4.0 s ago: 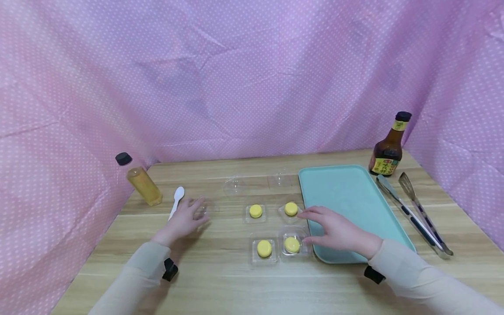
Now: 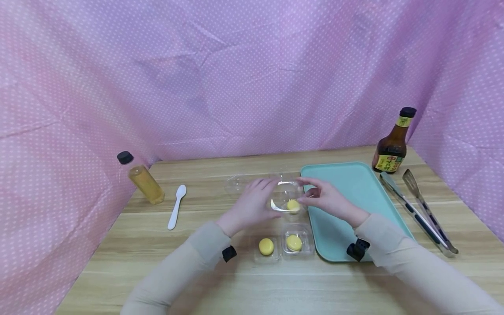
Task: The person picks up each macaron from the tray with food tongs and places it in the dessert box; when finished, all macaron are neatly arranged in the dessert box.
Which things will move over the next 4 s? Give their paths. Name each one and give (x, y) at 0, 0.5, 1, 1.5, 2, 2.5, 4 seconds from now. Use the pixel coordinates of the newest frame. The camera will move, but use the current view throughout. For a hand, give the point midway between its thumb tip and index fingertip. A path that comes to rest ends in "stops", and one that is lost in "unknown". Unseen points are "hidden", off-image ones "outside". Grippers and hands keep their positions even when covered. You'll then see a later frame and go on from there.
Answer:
clear plastic lid: (286, 196) (292, 199) (293, 203) (293, 204) (291, 204) stops
left hand: (280, 198) (286, 201) (286, 207) (288, 218) (283, 213) (282, 207) (284, 207)
right hand: (296, 192) (298, 198) (298, 200) (298, 204) (295, 203) (293, 203) (292, 209)

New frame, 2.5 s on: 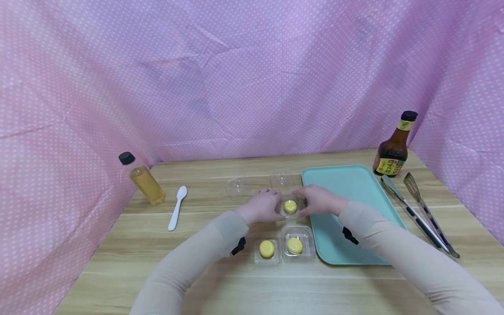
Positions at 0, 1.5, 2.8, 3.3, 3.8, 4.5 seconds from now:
left hand: (283, 209) (285, 209) (246, 192) (236, 186) stops
right hand: (294, 205) (293, 211) (290, 202) (286, 204) (283, 204) unknown

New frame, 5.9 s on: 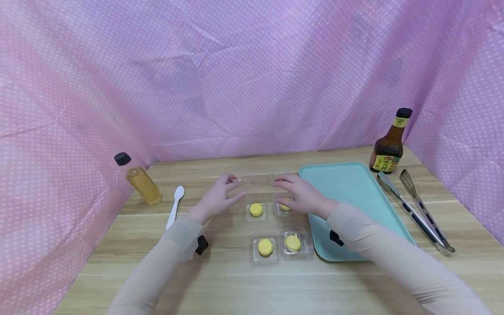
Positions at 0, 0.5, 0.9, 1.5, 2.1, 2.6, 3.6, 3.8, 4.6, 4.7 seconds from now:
clear plastic lid: (243, 184) (256, 187) (261, 189) (263, 191) (267, 185) (261, 195) (256, 206) stops
left hand: (242, 190) (253, 196) (256, 197) (251, 185) (255, 194) (255, 200) (249, 207) (249, 208) stops
right hand: (273, 194) (270, 194) (270, 196) (270, 191) (274, 187) (271, 188) (261, 206) (260, 207) (258, 210) (258, 211)

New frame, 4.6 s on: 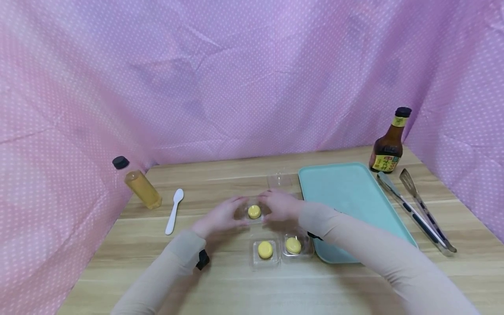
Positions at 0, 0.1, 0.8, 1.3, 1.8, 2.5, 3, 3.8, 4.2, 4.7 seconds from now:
clear plastic lid: (279, 179) (279, 179) (279, 179) (279, 179) (279, 179) (279, 179) (280, 179) (280, 178) (281, 171) (284, 164)
right hand: (257, 212) (257, 212) (258, 213) (258, 210) (276, 182) (287, 182) (287, 186) (287, 177) (287, 170) (289, 166)

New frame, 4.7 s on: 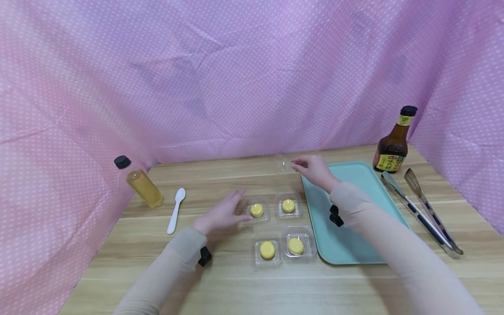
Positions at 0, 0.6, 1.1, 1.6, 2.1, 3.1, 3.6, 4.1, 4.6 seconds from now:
clear plastic lid: (286, 164) (270, 184) (265, 197) (264, 207) (266, 224) (266, 252) (266, 250) (266, 250) hidden
left hand: (247, 204) (253, 197) (260, 204) (258, 210) (259, 225) (262, 255) stops
right hand: (291, 166) (280, 181) (272, 193) (267, 199) (271, 223) (271, 257) stops

